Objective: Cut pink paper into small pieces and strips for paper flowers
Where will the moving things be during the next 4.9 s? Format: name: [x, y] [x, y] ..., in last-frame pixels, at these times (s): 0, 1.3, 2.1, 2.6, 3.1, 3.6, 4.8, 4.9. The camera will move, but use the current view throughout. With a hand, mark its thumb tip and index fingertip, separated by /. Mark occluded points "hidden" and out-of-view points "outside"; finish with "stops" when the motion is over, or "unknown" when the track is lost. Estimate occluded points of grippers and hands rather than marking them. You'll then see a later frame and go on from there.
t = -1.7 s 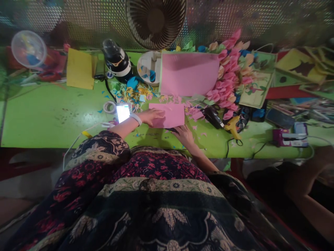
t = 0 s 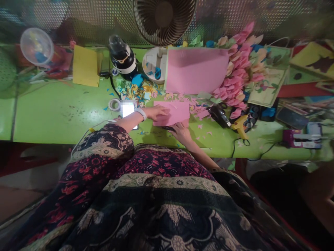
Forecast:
pink paper sheet: [172, 114] [164, 120] [165, 120] stops
yellow and black utility knife: [173, 129] [203, 124] stops
left hand: [156, 120]/[168, 116] [156, 132]/[161, 124] [157, 131]/[161, 125] [157, 132]/[161, 124] [158, 133]/[160, 125] [156, 119]/[155, 121] [165, 130]/[168, 119] [166, 129]/[168, 117]
right hand: [168, 131]/[168, 127] [174, 132]/[170, 127] [165, 125]/[163, 116] [169, 139]/[166, 130] [172, 131]/[168, 130] [177, 120]/[177, 124] [179, 116]/[181, 120] [179, 115]/[180, 119]

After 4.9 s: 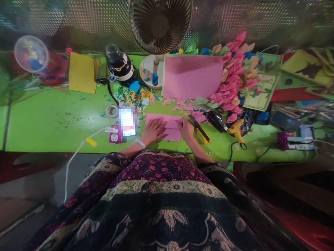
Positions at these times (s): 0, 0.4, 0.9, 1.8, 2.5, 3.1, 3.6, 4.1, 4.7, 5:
left hand: [164, 134]/[166, 122] [166, 133]/[166, 120] [166, 133]/[166, 120] [167, 135]/[167, 122] [163, 136]/[162, 120] [156, 137]/[153, 121] [156, 137]/[153, 121] [155, 134]/[153, 121] [164, 125]/[157, 131] [153, 126]/[146, 130]
right hand: [177, 120]/[178, 123] [177, 117]/[179, 120] [178, 118]/[179, 121] [183, 119]/[183, 118] [165, 132]/[170, 120] [161, 124]/[164, 124] [165, 127]/[173, 132] [176, 126]/[181, 129] [168, 127]/[173, 130] [168, 127]/[174, 130]

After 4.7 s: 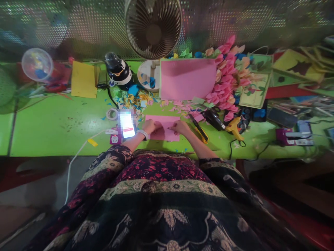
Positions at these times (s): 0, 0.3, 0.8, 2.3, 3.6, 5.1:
left hand: [163, 126]/[156, 132] [152, 127]/[145, 131] [160, 124]/[159, 115] [161, 124]/[160, 124] [160, 125]/[161, 125] [159, 124]/[165, 118]
right hand: [167, 128]/[172, 131] [167, 129]/[173, 131] [189, 124]/[192, 121] [195, 132]/[196, 129] [195, 132]/[198, 129] [193, 129]/[193, 126]

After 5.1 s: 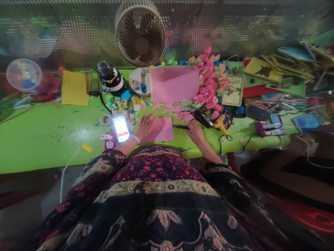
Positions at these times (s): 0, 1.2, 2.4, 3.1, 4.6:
yellow and black utility knife: [185, 128] [182, 132] [179, 133] [177, 133] [174, 134]
left hand: [153, 126]/[158, 120] [161, 139]/[163, 127] [166, 139]/[165, 126] [159, 141]/[158, 128] [154, 140]/[152, 127]
right hand: [185, 129]/[185, 126] [179, 133]/[178, 130] [177, 135]/[177, 131] [175, 134]/[173, 130] [171, 135]/[170, 132]

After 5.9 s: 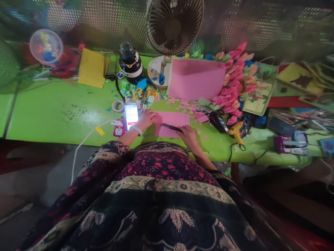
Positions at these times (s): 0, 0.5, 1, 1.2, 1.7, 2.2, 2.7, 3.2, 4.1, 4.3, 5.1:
yellow and black utility knife: [176, 129] [198, 130] [196, 129] [196, 129] [199, 128] [178, 125] [182, 127] [180, 127] [174, 123] [175, 124] [171, 131]
left hand: [153, 118]/[157, 116] [156, 122]/[157, 113] [157, 122]/[160, 114] [161, 120]/[161, 116] [164, 119]/[160, 117] [165, 116]/[160, 117] [164, 117]/[160, 117] [163, 117]/[160, 116] [154, 119]/[157, 118] stops
right hand: [178, 131]/[176, 128] [196, 131]/[196, 129] [195, 131]/[195, 129] [195, 131]/[195, 129] [197, 129]/[198, 127] [179, 128]/[179, 124] [183, 130]/[182, 127] [178, 129]/[178, 125] [172, 127]/[171, 123] [173, 126]/[171, 123] [169, 133]/[167, 130]

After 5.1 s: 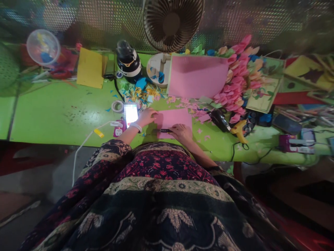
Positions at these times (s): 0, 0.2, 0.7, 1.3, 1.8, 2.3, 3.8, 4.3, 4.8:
pink paper strip: [172, 116] [173, 114] [174, 115] [175, 113] [177, 112] stops
left hand: [157, 119]/[158, 115] [158, 122]/[158, 112] [160, 118]/[158, 115] [160, 115]/[160, 109] [165, 106]/[164, 103] [168, 105]/[165, 101] [161, 141]/[166, 130] [155, 133]/[158, 124] [163, 141]/[168, 131]
right hand: [170, 133]/[167, 129] [170, 135]/[170, 130] [204, 121]/[206, 115] [189, 124]/[191, 117] [194, 124]/[191, 121] [200, 105]/[196, 106] [184, 130]/[186, 119] [180, 133]/[176, 132] [177, 128]/[179, 129]

